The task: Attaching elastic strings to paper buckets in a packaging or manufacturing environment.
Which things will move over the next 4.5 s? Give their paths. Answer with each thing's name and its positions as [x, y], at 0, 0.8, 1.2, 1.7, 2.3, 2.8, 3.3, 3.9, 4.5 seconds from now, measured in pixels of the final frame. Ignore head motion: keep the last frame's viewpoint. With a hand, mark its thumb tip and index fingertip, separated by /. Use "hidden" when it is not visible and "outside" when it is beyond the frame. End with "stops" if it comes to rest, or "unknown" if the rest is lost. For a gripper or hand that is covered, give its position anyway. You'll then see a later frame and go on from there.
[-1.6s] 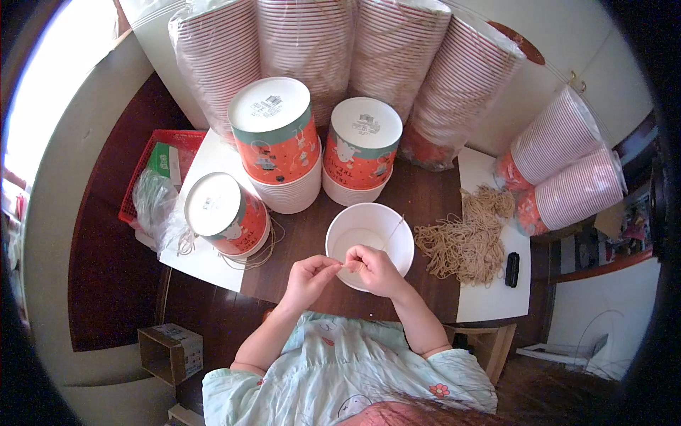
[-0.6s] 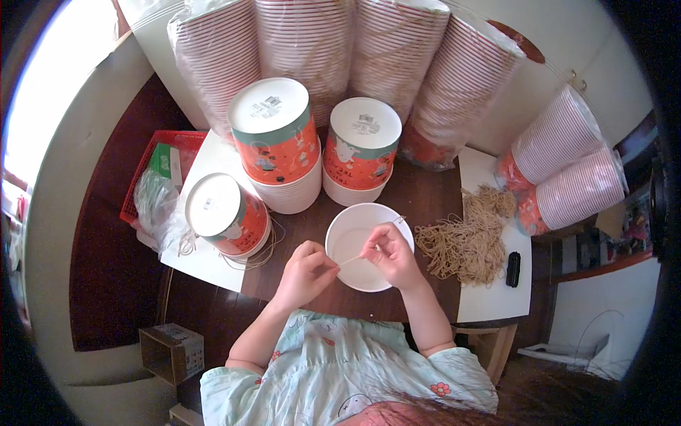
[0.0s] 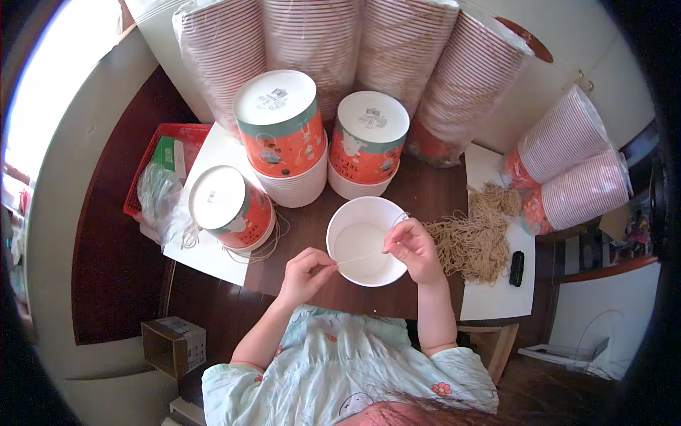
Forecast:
orange and green paper bucket: [368, 241] [370, 242] [362, 258] [186, 189] [229, 200] stops
orange and green paper bucket: [280, 124] [280, 124] [280, 124] [280, 124] [280, 124] [280, 124] [280, 124] [282, 111] [318, 208]
tan elastic string: [371, 255] [397, 243] [344, 332] [291, 292] [252, 258] [262, 257] hidden hidden hidden
left hand: [334, 269]/[332, 264] [333, 261]/[332, 266] [314, 283]/[310, 284] [186, 234]/[181, 238] [209, 241]/[202, 227] [230, 227]/[225, 215] [239, 210]/[227, 190] [273, 116]/[255, 105] [235, 208]/[250, 191]
right hand: [389, 248]/[394, 238] [378, 274]/[381, 270] [358, 350]/[351, 353] [258, 275]/[249, 270] [263, 265]/[255, 260] [281, 266]/[272, 259] [283, 291]/[276, 274] [284, 283]/[280, 271] [341, 251]/[340, 232]

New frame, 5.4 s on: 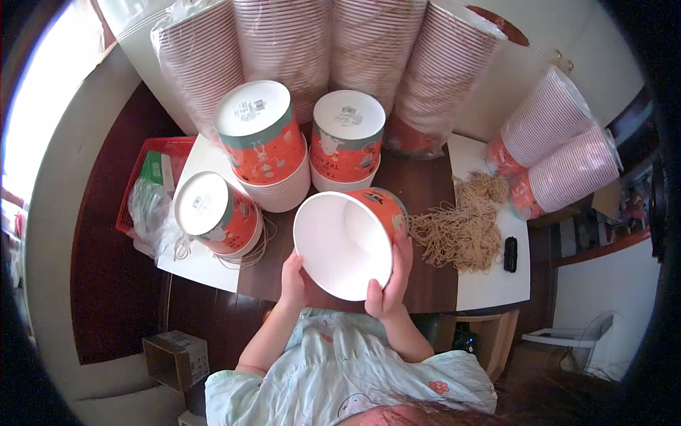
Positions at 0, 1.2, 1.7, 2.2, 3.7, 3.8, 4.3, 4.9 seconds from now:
orange and green paper bucket: [351, 241] [356, 315] [357, 316] [344, 300] [379, 271] stops
tan elastic string: hidden hidden hidden hidden [373, 249] [373, 250] [397, 247] [399, 247]
left hand: [301, 254]/[317, 244] [330, 279]/[322, 273] [333, 281]/[325, 274] [322, 264]/[315, 262] [339, 258]/[348, 266] [340, 259]/[346, 264] [338, 260]/[335, 254] [330, 258]/[335, 253]
right hand: [373, 280]/[397, 241] [346, 272]/[335, 265] [339, 279]/[338, 274] [395, 213]/[392, 208] [357, 264]/[354, 255] [354, 265]/[353, 256] [346, 261]/[348, 257] [348, 261]/[348, 260]

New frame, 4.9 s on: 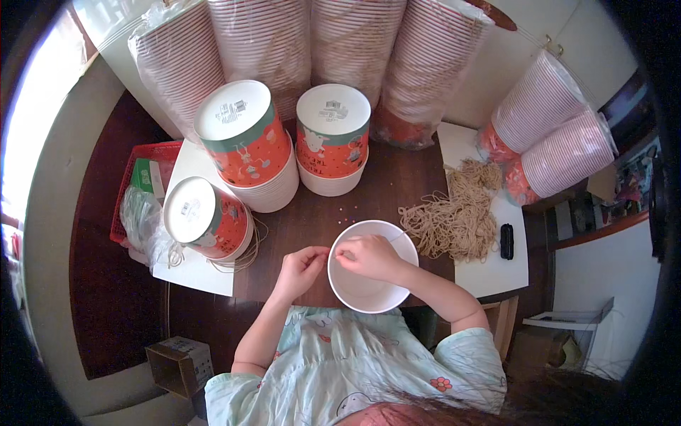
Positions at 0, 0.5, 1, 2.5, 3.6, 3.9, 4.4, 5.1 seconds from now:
tan elastic string: [392, 241] [391, 240] [391, 239] [335, 243] [332, 248] [334, 251] [330, 246] [329, 253]
left hand: [322, 256]/[327, 250] [325, 262]/[328, 252] [326, 261]/[326, 255] [325, 243]/[332, 236] [326, 247]/[328, 246] [322, 249]/[322, 244] [323, 253]/[322, 225] [319, 262]/[316, 254]
right hand: [340, 258]/[341, 256] [338, 256]/[339, 254] [338, 259]/[338, 256] [348, 250]/[343, 246] [337, 263]/[342, 260] [328, 282]/[331, 275] [331, 256]/[333, 252] [333, 254]/[333, 251]

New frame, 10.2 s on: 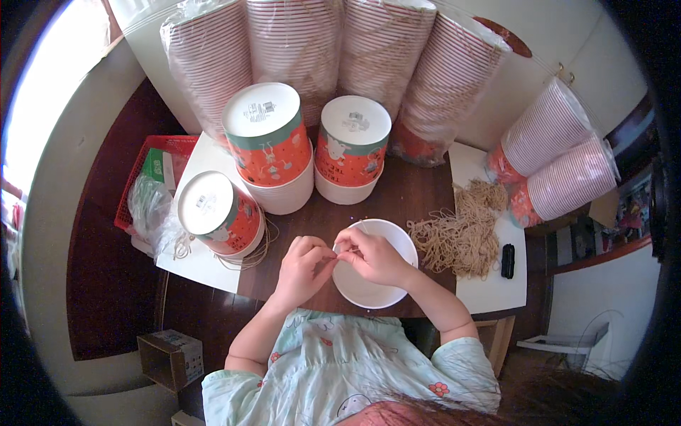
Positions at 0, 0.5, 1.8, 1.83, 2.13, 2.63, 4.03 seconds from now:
orange and green paper bucket: [375, 264] [375, 264] [370, 262] [370, 262] [371, 261] [358, 258] [352, 240]
tan elastic string: [339, 251] [339, 261] [340, 254] [340, 255] [344, 257] [393, 241] [343, 231]
left hand: [335, 263]/[331, 255] [328, 263]/[326, 257] [321, 260]/[321, 257] [321, 261]/[321, 257] [323, 261]/[324, 257] [311, 238]/[312, 234] [313, 280]/[317, 275]
right hand: [341, 256]/[342, 246] [341, 258]/[344, 244] [346, 254]/[351, 243] [347, 255]/[352, 244] [355, 258]/[359, 247] [493, 257]/[474, 256] [368, 252]/[359, 232]

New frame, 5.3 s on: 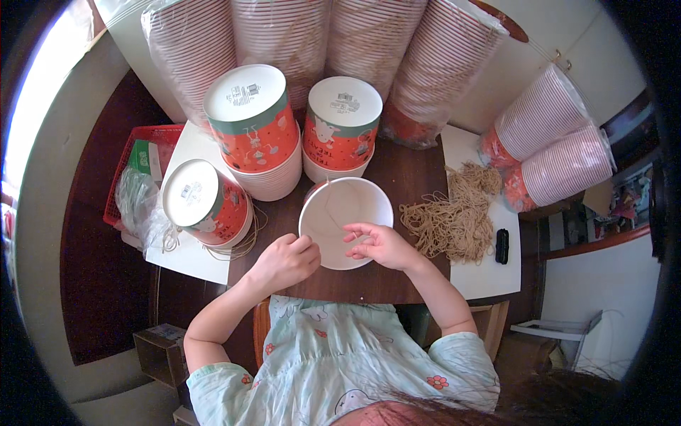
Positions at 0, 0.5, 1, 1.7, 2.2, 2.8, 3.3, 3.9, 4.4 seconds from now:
orange and green paper bucket: [345, 224] [345, 220] [347, 218] [342, 205] [338, 208] [336, 217] stops
tan elastic string: [333, 217] [336, 213] [337, 213] [340, 204] [343, 207] [341, 216] [339, 207] [344, 218] [336, 219]
left hand: [307, 264]/[308, 259] [304, 259]/[309, 251] [300, 247]/[304, 240] [334, 258]/[330, 249] [330, 253]/[333, 255] [311, 244]/[313, 246] [330, 249]/[331, 243] [322, 252]/[321, 248] [319, 254]/[318, 250]
right hand: [354, 247]/[343, 228] [359, 249]/[350, 230] [362, 264]/[344, 244] [345, 247]/[331, 226] [341, 251]/[329, 230] [343, 245]/[328, 231] [333, 243]/[318, 232] [348, 244]/[349, 236] [327, 281]/[328, 274]

